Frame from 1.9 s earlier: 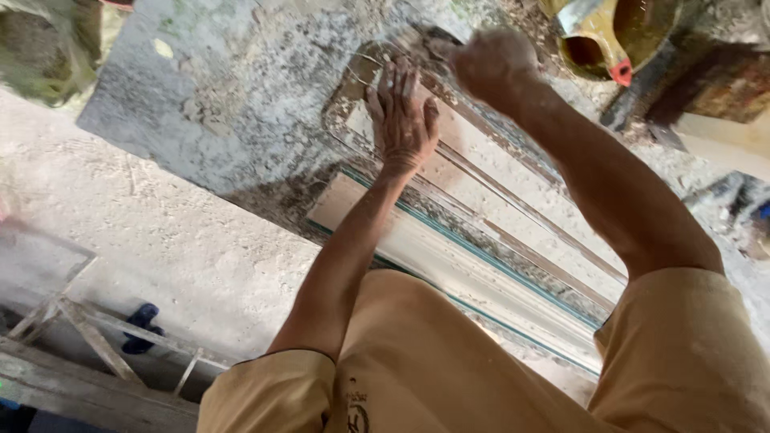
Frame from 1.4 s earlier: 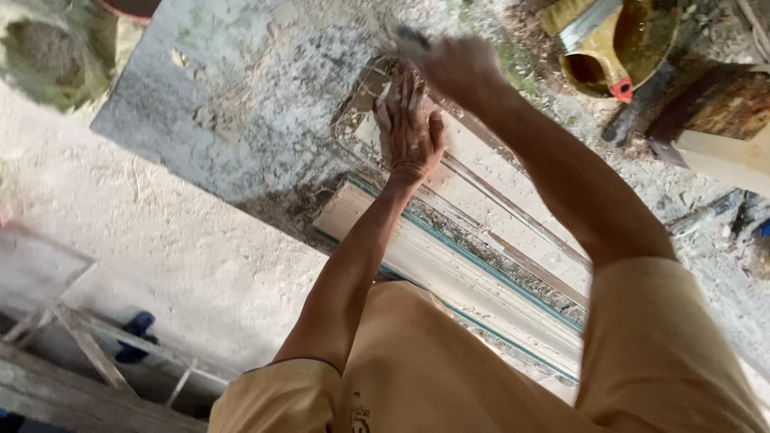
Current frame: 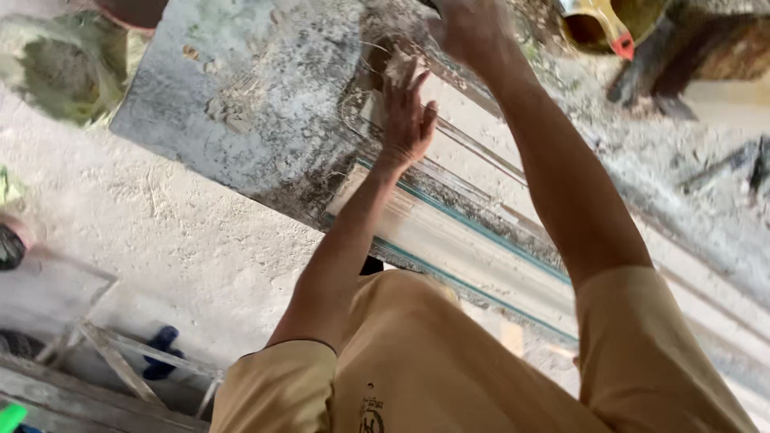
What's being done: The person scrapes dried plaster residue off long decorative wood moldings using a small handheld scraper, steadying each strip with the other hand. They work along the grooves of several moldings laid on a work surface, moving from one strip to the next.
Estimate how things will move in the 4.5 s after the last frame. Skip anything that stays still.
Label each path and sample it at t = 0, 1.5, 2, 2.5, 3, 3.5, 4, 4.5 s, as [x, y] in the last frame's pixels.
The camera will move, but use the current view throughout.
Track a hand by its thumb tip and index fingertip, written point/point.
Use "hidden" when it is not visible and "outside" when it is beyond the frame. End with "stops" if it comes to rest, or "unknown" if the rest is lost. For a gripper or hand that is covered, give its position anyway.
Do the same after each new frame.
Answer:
small handheld scraper: [430, 5] [486, 353] [573, 339] [643, 289] [638, 233] [645, 241] [543, 167] [485, 125]
left hand: [436, 95]/[428, 60] [463, 275]/[464, 267] [517, 272]/[519, 248] [527, 265]/[483, 233] [527, 270]/[486, 231] [529, 266]/[487, 229] [531, 263]/[498, 226] [453, 203]/[387, 180]
right hand: [419, 14]/outside [481, 353]/[500, 347] [569, 338]/[579, 328] [637, 300]/[634, 283] [640, 245]/[631, 227] [651, 258]/[643, 238] [549, 178]/[535, 160] [488, 136]/[487, 122]

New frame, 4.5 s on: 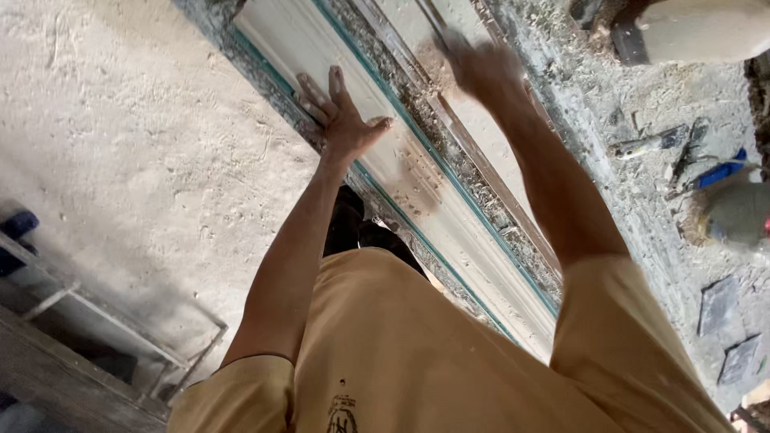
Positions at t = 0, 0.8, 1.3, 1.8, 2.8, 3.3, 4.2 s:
small handheld scraper: [450, 43] outside outside outside [494, 167] [468, 133] [391, 1]
left hand: [396, 124]/[332, 71] [396, 143]/[342, 72] [398, 155]/[349, 86] [399, 152]/[346, 85] [396, 127]/[341, 61] [400, 122]/[341, 50] [400, 127]/[347, 61]
right hand: [449, 53]/[453, 46] outside outside outside [488, 176]/[486, 158] [458, 137]/[455, 111] [384, 10]/[392, 1]

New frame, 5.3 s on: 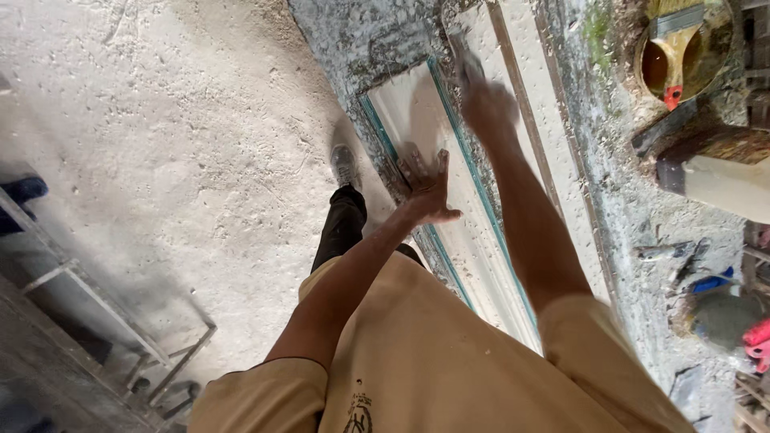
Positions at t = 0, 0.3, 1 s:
small handheld scraper: [467, 66] [467, 94] [434, 68]
left hand: [461, 215]/[441, 152] [429, 147]/[414, 117] [466, 29]/[456, 28]
right hand: [464, 79]/[467, 58] [458, 95]/[465, 73] [422, 81]/[434, 54]

